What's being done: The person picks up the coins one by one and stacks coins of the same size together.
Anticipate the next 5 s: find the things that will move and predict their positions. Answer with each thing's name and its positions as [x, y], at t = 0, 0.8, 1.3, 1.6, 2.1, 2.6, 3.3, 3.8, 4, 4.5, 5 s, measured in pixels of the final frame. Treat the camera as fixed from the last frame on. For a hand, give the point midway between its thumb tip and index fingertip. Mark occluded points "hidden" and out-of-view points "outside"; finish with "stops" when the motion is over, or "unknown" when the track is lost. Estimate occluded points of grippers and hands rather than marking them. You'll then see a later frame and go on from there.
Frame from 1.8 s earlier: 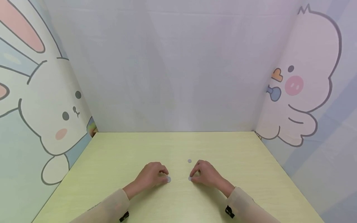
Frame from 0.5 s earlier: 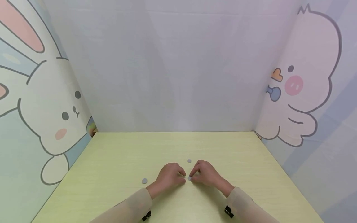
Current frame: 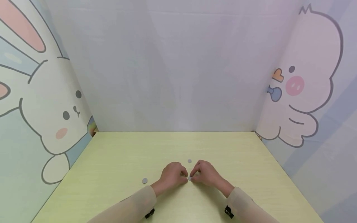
right hand: [191, 181] [191, 181] [191, 182] [191, 181] [196, 176] [195, 168] [191, 164] stops

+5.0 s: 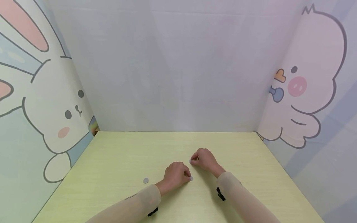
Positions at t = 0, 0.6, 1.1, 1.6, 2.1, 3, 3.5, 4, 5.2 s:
small silver coin: [191, 161] [193, 164] [193, 164] [194, 164] [196, 170] [192, 177] stops
right hand: [191, 164] [193, 165] [194, 166] [195, 167] [197, 172] [193, 179] stops

